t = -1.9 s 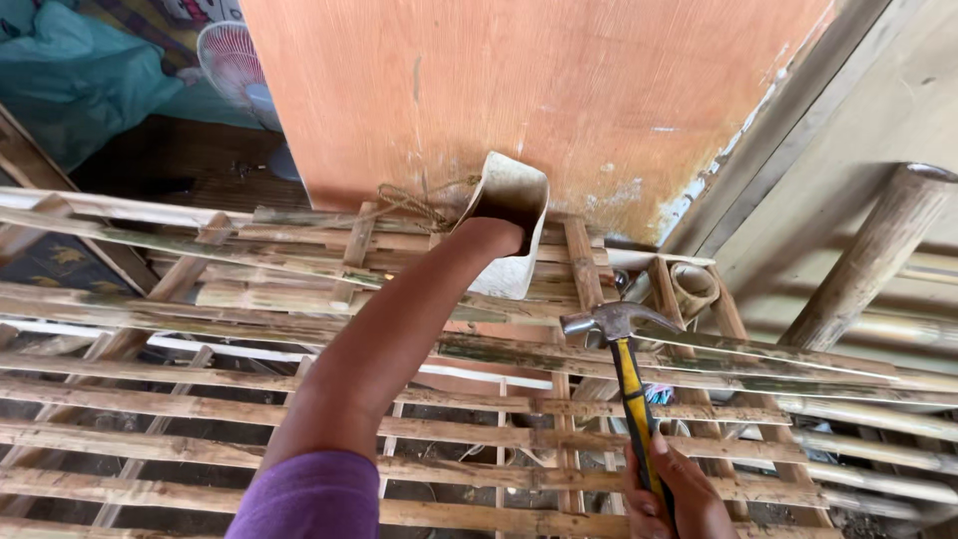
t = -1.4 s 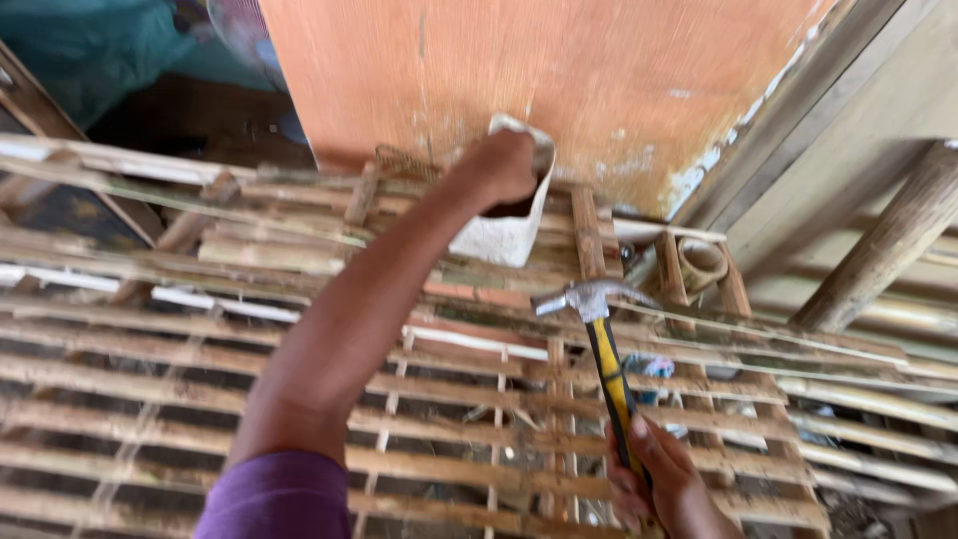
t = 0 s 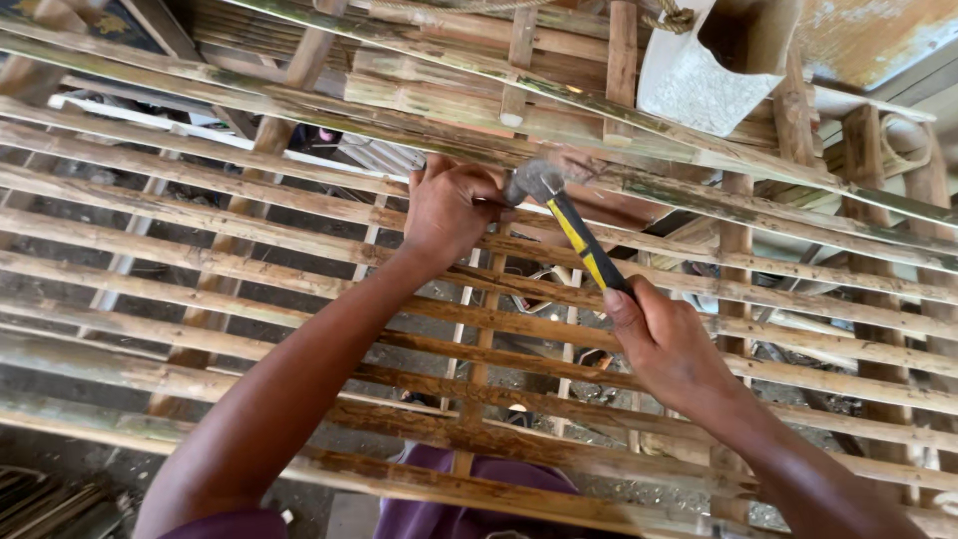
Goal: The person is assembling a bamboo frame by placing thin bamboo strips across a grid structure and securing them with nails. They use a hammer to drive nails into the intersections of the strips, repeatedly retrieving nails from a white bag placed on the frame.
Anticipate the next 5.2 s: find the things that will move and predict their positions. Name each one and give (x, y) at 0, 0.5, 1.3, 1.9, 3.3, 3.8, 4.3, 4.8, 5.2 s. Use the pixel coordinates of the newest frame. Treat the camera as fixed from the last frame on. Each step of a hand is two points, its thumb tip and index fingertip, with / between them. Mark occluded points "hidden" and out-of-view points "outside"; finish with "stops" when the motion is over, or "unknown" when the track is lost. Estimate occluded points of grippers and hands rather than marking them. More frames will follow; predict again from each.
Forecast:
claw hammer with yellow and black handle: (587, 252) (737, 246) (690, 225) (815, 233) (793, 234) (766, 238) (823, 236) (503, 222) (381, 228)
long green bamboo strip: (546, 88) (546, 88) (546, 88) (546, 88) (554, 129) (535, 193) (514, 178) (387, 130) (387, 130)
left hand: (504, 218)/(502, 214) (479, 226)/(491, 213) (527, 176)/(536, 177) (712, 87)/(712, 91) (528, 84)/(537, 22) (507, 130)/(515, 87) (479, 150)/(470, 121) (290, 156)/(292, 144) (272, 196)/(277, 193)
right hand: (611, 305)/(616, 332) (720, 299)/(693, 309) (721, 285)/(704, 314) (817, 280)/(761, 298) (792, 255)/(761, 283) (776, 260)/(749, 292) (823, 257)/(781, 282) (540, 279)/(532, 295) (398, 267)/(414, 297)

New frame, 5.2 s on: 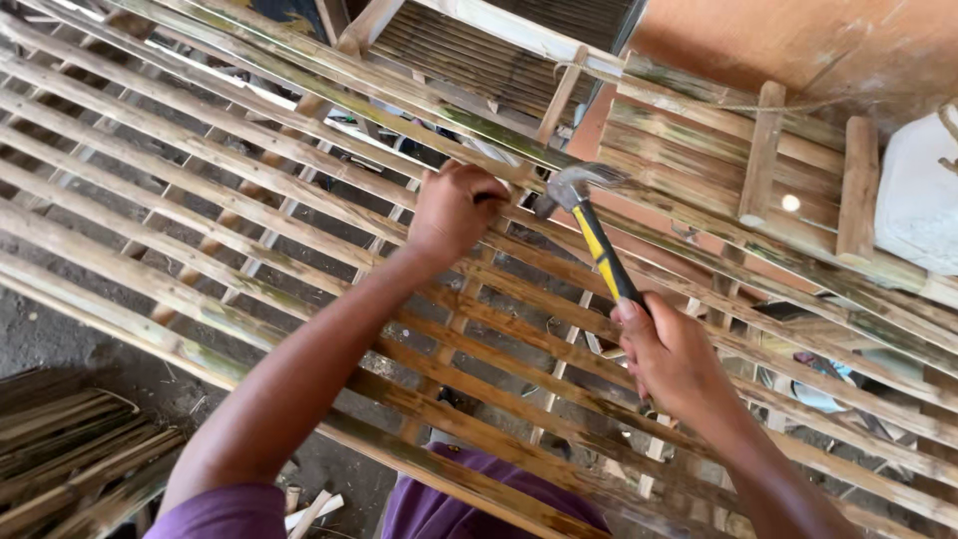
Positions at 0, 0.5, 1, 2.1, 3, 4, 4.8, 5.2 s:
claw hammer with yellow and black handle: (603, 259) (583, 256) (656, 242) (630, 245) outside (584, 245) (447, 139) (447, 166)
left hand: (499, 199)/(505, 198) (513, 206)/(510, 201) (473, 186)/(478, 180) (473, 181)/(469, 184) (928, 192)/(922, 194) (434, 110)/(437, 111) (362, 140)/(360, 127) (353, 150)/(361, 133)
right hand: (617, 300)/(609, 328) (591, 306)/(600, 329) (659, 318)/(644, 329) (649, 305)/(639, 315) outside/(909, 404) (611, 302)/(594, 326) (440, 188)/(438, 214) (452, 208)/(452, 238)

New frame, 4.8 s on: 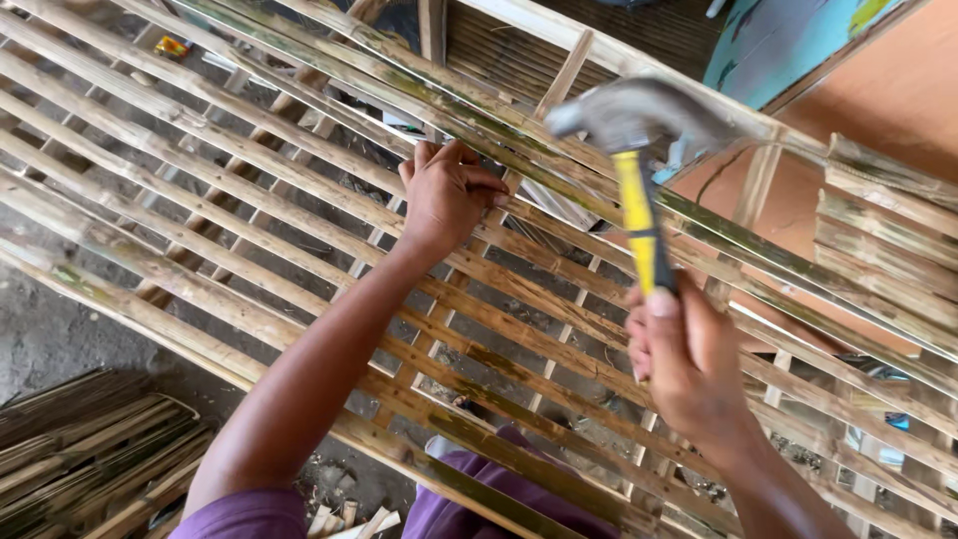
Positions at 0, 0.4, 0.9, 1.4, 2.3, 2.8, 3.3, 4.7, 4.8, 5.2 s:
claw hammer with yellow and black handle: (644, 235) (620, 248) (673, 242) (709, 252) (788, 290) outside outside (436, 188) (446, 183) (425, 166)
left hand: (504, 199)/(504, 187) (491, 206)/(500, 189) (491, 191)/(492, 183) (489, 190)/(491, 185) (637, 234)/(642, 235) outside outside (353, 118)/(355, 114) (362, 123)/(365, 116) (372, 122)/(372, 123)
right hand: (643, 290)/(619, 303) (630, 296)/(615, 317) (677, 309)/(650, 320) (687, 302)/(656, 298) (805, 350)/(761, 366) outside outside (454, 229)/(474, 253) (469, 235)/(478, 259) (437, 197)/(451, 226)

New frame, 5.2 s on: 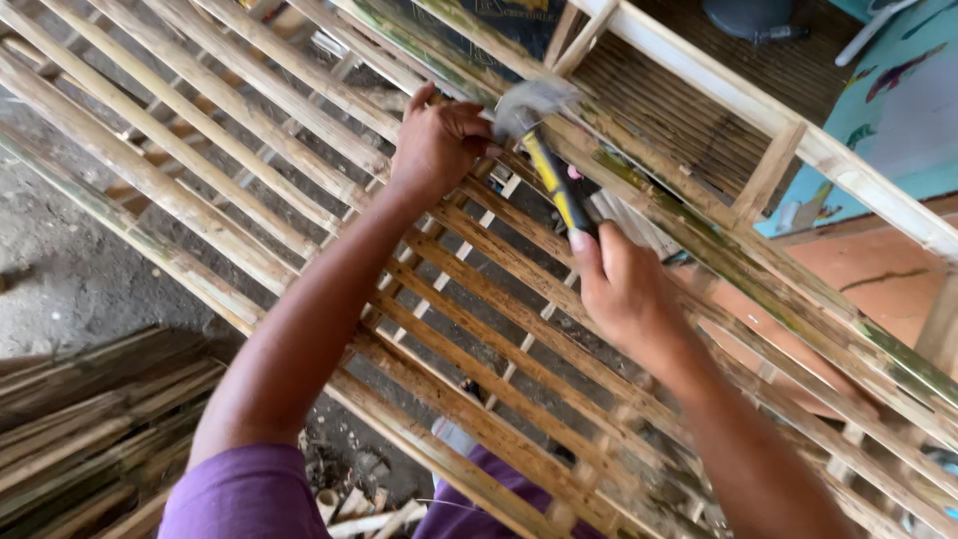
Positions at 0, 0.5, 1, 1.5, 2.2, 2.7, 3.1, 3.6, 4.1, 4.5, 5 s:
claw hammer with yellow and black handle: (563, 192) (594, 203) (583, 217) (698, 141) (635, 236) (851, 422) outside outside stops
left hand: (500, 140)/(501, 141) (474, 137)/(486, 142) (478, 139)/(487, 132) (470, 135)/(481, 133) (462, 120)/(471, 111) (789, 313)/(808, 320) outside outside outside outside outside
right hand: (574, 223)/(575, 249) (609, 255)/(604, 275) (604, 278)/(602, 296) (659, 212)/(634, 230) (660, 290)/(652, 311) (877, 507)/(857, 527) outside outside outside outside outside

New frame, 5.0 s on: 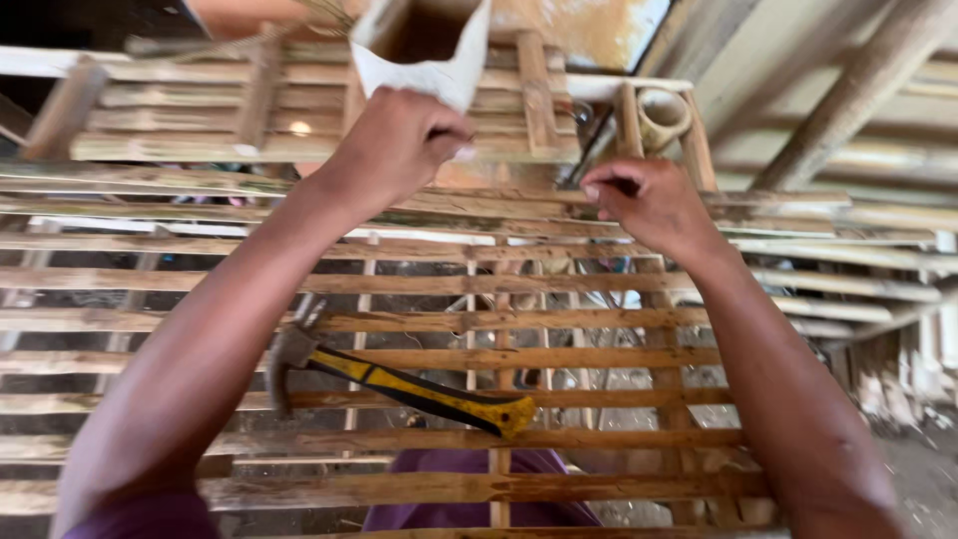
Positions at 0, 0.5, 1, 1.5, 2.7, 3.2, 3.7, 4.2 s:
claw hammer with yellow and black handle: (389, 382) (389, 382) (389, 382) (389, 382) (389, 382) (389, 382) (485, 314) (759, 194)
long green bamboo strip: (442, 207) (442, 207) (449, 195) (434, 164) (443, 195) stops
long tan bamboo strip with dark patches: (442, 228) (442, 228) (451, 232) (428, 197) (397, 235) (391, 233) (419, 238) (427, 234)
left hand: (458, 144)/(462, 142) (400, 188)/(408, 188) (413, 216)/(430, 196) (380, 135)/(395, 119) (306, 190)/(307, 183) (246, 196)/(240, 198) (413, 194)/(422, 191) (585, 233)/(591, 216)
right hand: (588, 193)/(583, 188) (633, 181)/(637, 178) (580, 250)/(598, 245) (572, 182)/(577, 172) (517, 244)/(504, 221) (463, 261)/(467, 232) (514, 338)/(533, 328) (731, 223)/(736, 228)

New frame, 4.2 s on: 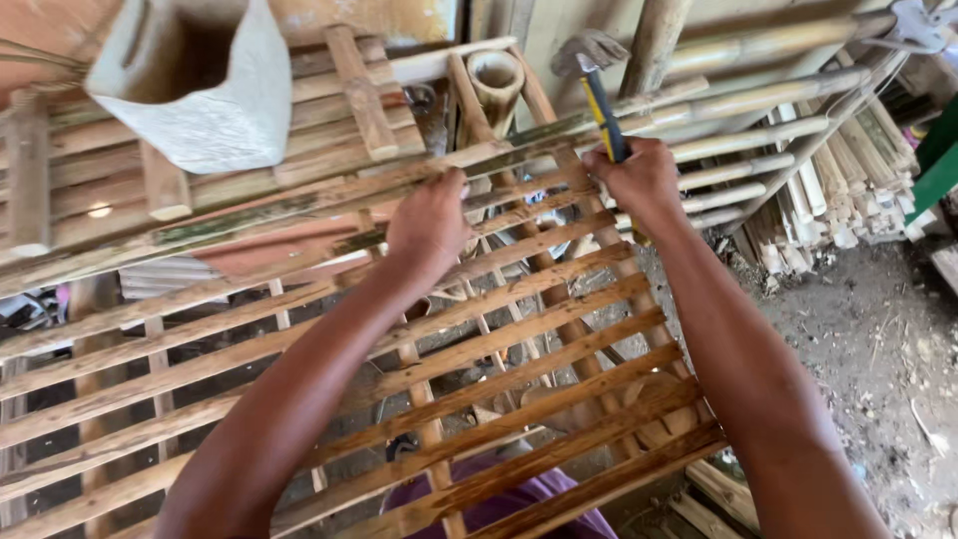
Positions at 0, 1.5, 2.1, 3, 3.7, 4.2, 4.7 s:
claw hammer with yellow and black handle: (605, 120) (677, 169) (665, 161) (701, 170) (732, 132) (539, 131) (350, 144)
long tan bamboo strip with dark patches: (299, 260) (354, 236) (353, 232) (346, 242) (345, 247) (262, 265) (262, 265)
left hand: (459, 207)/(459, 189) (569, 155)/(579, 151) (562, 155)/(575, 155) (546, 175)/(548, 169) (548, 171)/(553, 177) (383, 115)/(398, 86) (298, 88)/(296, 73)
right hand: (589, 155)/(596, 158) (705, 208)/(701, 222) (703, 182)/(704, 202) (718, 213)/(714, 224) (735, 176)/(722, 202) (574, 194)/(559, 208) (381, 199)/(377, 212)

